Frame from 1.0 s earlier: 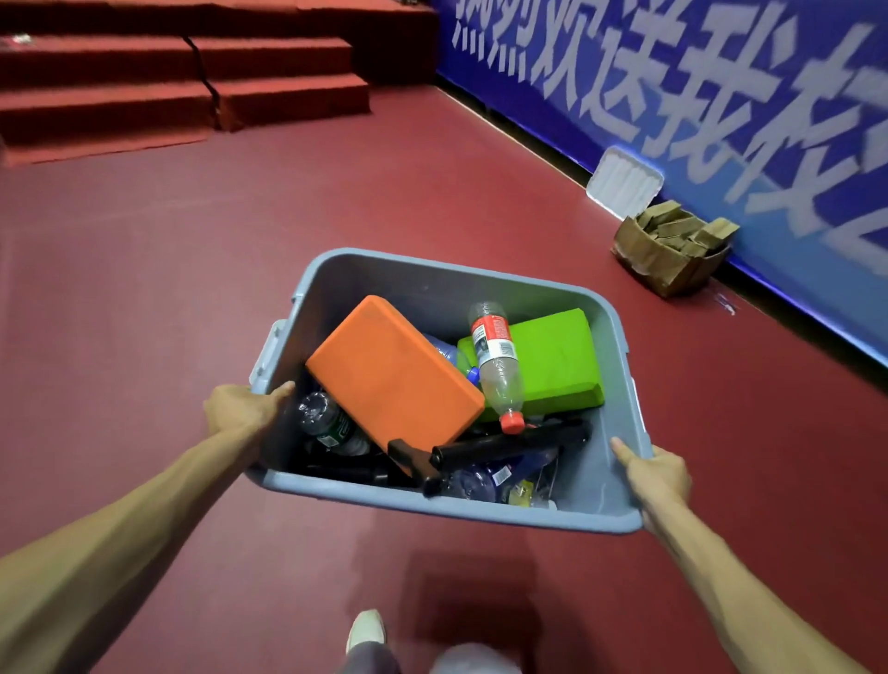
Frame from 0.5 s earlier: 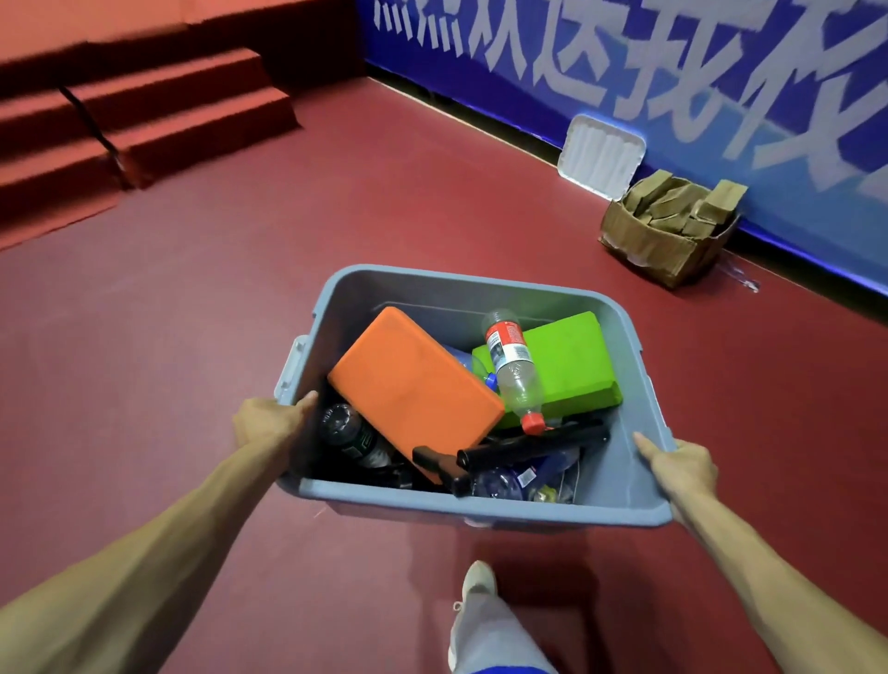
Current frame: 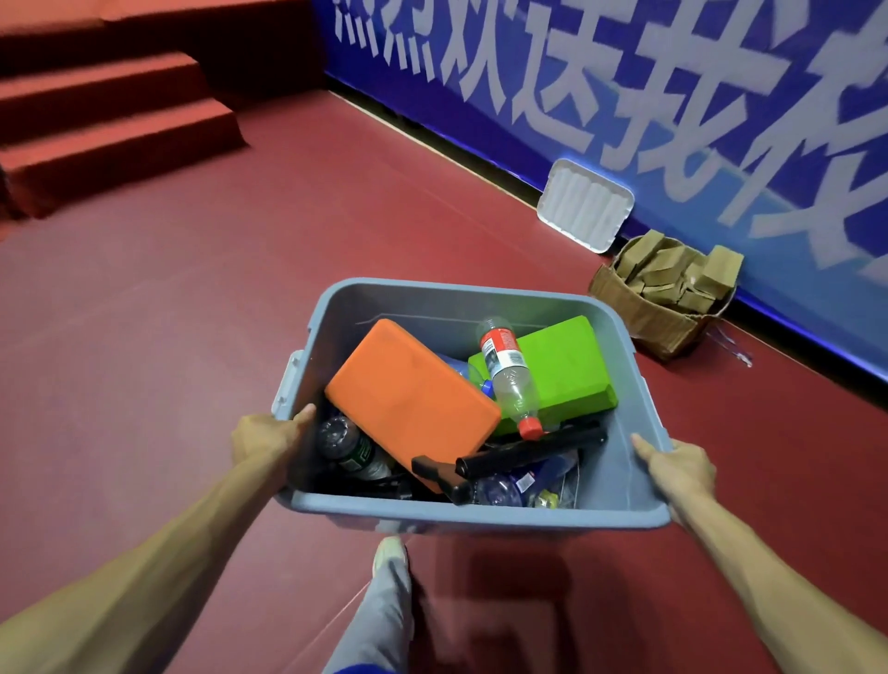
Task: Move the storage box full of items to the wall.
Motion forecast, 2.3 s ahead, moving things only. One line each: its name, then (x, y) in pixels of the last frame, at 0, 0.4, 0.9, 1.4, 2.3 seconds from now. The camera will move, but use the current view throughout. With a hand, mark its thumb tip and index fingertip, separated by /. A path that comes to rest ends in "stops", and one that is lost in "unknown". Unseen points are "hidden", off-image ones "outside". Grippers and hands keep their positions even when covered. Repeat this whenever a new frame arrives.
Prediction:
blue-gray plastic storage box full of items: (475, 406) (471, 238) (505, 150) (529, 114) (565, 174)
left hand: (312, 403)/(293, 436) (358, 216)/(343, 240) (431, 125)/(418, 140) (471, 90)/(458, 101) (524, 153)/(515, 155)
right hand: (629, 434)/(640, 444) (583, 282)/(589, 294) (581, 186)/(584, 198) (585, 143)/(586, 155) (601, 197)/(601, 206)

